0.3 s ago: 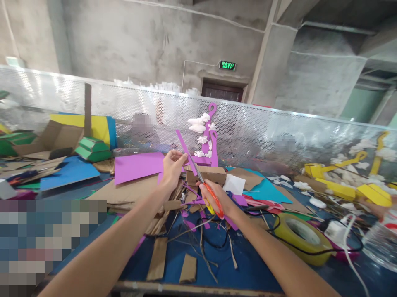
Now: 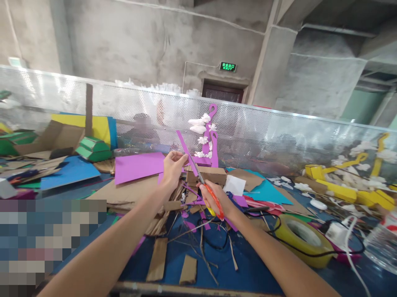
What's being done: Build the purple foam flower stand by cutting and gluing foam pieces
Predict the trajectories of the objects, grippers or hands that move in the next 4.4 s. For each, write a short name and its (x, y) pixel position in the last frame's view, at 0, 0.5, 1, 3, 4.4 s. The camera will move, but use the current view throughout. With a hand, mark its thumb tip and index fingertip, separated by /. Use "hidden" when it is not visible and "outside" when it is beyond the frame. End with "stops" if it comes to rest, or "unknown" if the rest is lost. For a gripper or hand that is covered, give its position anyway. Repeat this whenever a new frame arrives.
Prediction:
purple foam strip: (187, 153) (187, 154) (191, 156) (195, 163) (195, 164)
left hand: (188, 155)/(183, 156) (189, 155)/(183, 155) (192, 158)/(187, 157) (195, 161)/(192, 164) (195, 158)/(191, 163)

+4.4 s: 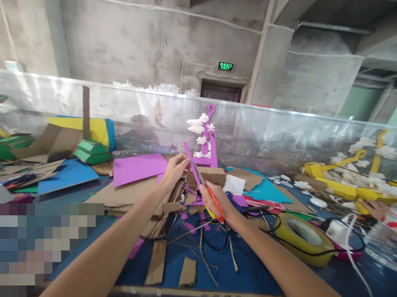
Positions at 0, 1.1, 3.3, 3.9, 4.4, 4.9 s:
orange and yellow scissors: (209, 196) hidden (211, 191) (213, 185) (235, 172) (243, 194)
purple foam strip: (193, 165) (197, 171) (199, 180) (195, 183) (192, 180) (196, 190)
left hand: (193, 159)/(189, 164) (198, 164)/(194, 168) (200, 168)/(194, 170) (197, 165)/(193, 167) (200, 167)/(199, 164) (201, 172)/(199, 171)

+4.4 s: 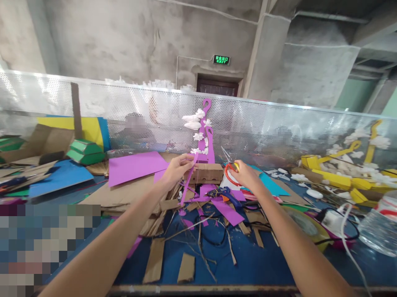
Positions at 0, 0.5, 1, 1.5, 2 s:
orange and yellow scissors: (231, 167) (240, 189) (251, 188) stops
purple foam strip: (189, 177) (193, 186) (192, 186) (185, 182) (200, 165)
left hand: (196, 163)/(195, 161) (197, 168)/(196, 168) (206, 177)/(207, 178) (193, 163)/(191, 164) (186, 159)/(180, 153)
right hand: (231, 170)/(233, 165) (238, 183)/(240, 182) (209, 173)/(207, 171) (237, 158)/(235, 156) (215, 171)/(212, 165)

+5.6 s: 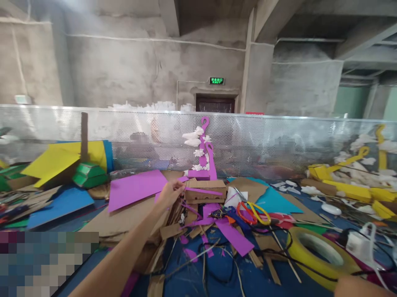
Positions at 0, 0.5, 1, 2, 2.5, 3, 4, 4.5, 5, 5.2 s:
purple foam strip: (202, 191) (203, 190) (203, 186) (200, 189) (195, 181) (201, 189) stops

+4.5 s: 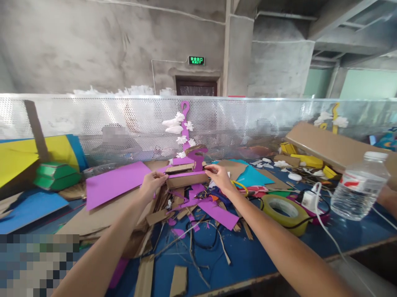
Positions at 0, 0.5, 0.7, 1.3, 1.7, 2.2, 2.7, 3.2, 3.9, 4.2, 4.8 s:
left hand: (170, 177)/(164, 177) (170, 176)/(164, 174) (170, 176)/(164, 174) (170, 175)/(164, 174) (168, 175)/(164, 173) (171, 172)/(166, 173) (171, 175)/(165, 174) (168, 173)/(163, 174) (172, 174)/(168, 168) (173, 175)/(170, 165) (169, 172)/(165, 165)
right hand: (206, 172)/(204, 169) (208, 171)/(206, 169) (209, 171)/(207, 169) (208, 169)/(210, 169) (209, 169)/(211, 171) (209, 169)/(211, 171) (209, 168)/(210, 171) (208, 169)/(211, 172) (208, 167)/(213, 169) (208, 164)/(212, 169) (206, 165)/(209, 169)

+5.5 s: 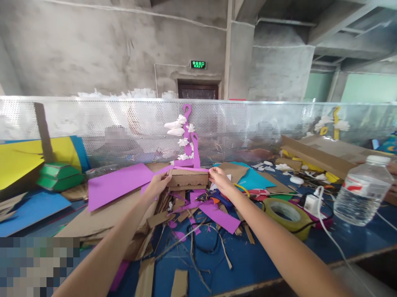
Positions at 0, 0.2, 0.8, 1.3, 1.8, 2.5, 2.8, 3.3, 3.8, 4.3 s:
orange and yellow scissors: (239, 191) (239, 191) (239, 191) (239, 191) (232, 190) (232, 173) (215, 174) (192, 192) stops
purple foam strip: (189, 169) (190, 165) (169, 172) (169, 174) (163, 174) (158, 178) (155, 181) (156, 187) stops
left hand: (174, 175)/(174, 175) (173, 172)/(171, 165) (191, 178)/(192, 181) (191, 180)/(190, 183) (184, 180)/(184, 182) (180, 178)/(179, 181) (178, 173)/(177, 176) (175, 165)/(174, 170) stops
right hand: (208, 168)/(211, 172) (209, 164)/(211, 167) (191, 176)/(192, 181) (192, 178)/(192, 181) (232, 190)/(230, 184) (229, 174)/(233, 172) (207, 173)/(211, 176) (187, 194)/(191, 189) (186, 191)/(191, 190) (185, 191)/(190, 189)

